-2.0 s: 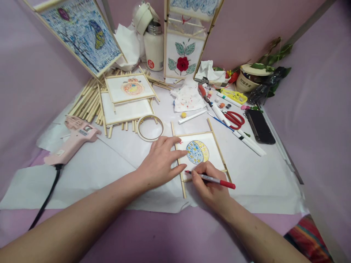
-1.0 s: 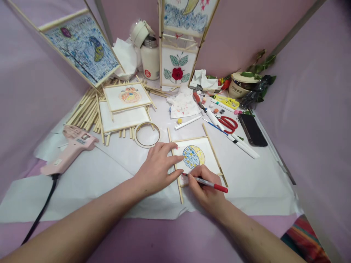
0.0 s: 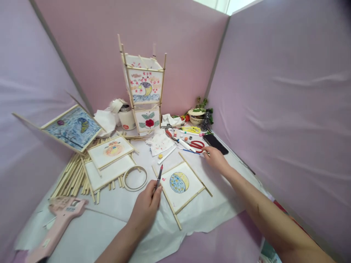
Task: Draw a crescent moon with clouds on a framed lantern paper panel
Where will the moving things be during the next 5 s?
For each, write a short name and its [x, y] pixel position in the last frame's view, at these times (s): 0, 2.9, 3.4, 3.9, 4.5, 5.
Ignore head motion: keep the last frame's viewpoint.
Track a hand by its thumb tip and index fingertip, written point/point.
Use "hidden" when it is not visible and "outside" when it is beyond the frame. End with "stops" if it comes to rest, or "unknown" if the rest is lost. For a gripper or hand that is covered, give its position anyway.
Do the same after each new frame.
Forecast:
red marker pen: [159, 178] [164, 182] [166, 181] [172, 189] [187, 183] [196, 196]
left hand: [162, 186]/[161, 193] [167, 189]/[165, 193] [167, 190]/[166, 194] [171, 196]/[172, 197] [175, 203]/[173, 189] [182, 215]/[177, 184]

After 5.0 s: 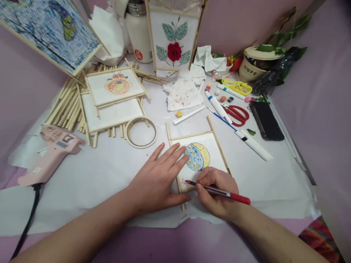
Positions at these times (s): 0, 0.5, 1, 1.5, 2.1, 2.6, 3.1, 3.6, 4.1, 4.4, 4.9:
red marker pen: [218, 191] [214, 195] [213, 196] [213, 199] [214, 194] [213, 195] [215, 194] [213, 194] [211, 196] [212, 193] [213, 192]
right hand: [199, 184]/[202, 191] [196, 185]/[197, 191] [195, 185]/[197, 193] [195, 190]/[199, 198] [196, 185]/[198, 192] [194, 189]/[199, 197] [196, 186]/[199, 194] [195, 182]/[199, 194] [193, 186]/[196, 198] [193, 186]/[197, 196] [196, 184]/[200, 194]

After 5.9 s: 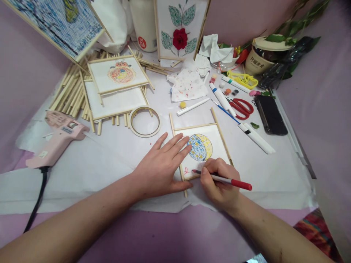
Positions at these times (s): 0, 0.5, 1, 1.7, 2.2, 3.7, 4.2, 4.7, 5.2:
red marker pen: [222, 179] [214, 180] [213, 182] [215, 182] [213, 182] [222, 180] [219, 181] stops
right hand: [203, 170]/[209, 180] [196, 172]/[199, 179] [195, 171]/[198, 180] [196, 172]/[199, 181] [196, 172]/[198, 181] [204, 168]/[209, 179] [201, 170]/[205, 180] stops

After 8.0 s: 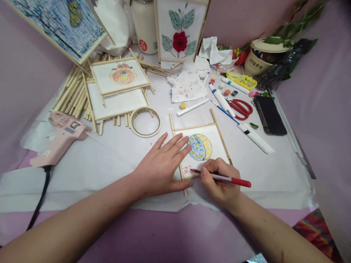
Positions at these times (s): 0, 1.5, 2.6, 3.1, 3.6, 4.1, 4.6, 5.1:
red marker pen: [221, 178] [221, 180] [219, 180] [220, 178] [265, 144] [251, 143] [257, 143] [232, 124]
left hand: [191, 183]/[191, 148] [190, 182]/[192, 148] [190, 181]/[192, 148] [190, 182]/[191, 148] [188, 181]/[192, 147] [188, 180]/[191, 147] [188, 171]/[191, 147] [214, 163]/[211, 139]
right hand: [203, 170]/[208, 179] [203, 170]/[207, 181] [201, 172]/[205, 181] [205, 170]/[209, 180] [251, 135]/[249, 134] [240, 137]/[235, 137] [245, 137]/[240, 138] [221, 124]/[225, 128]

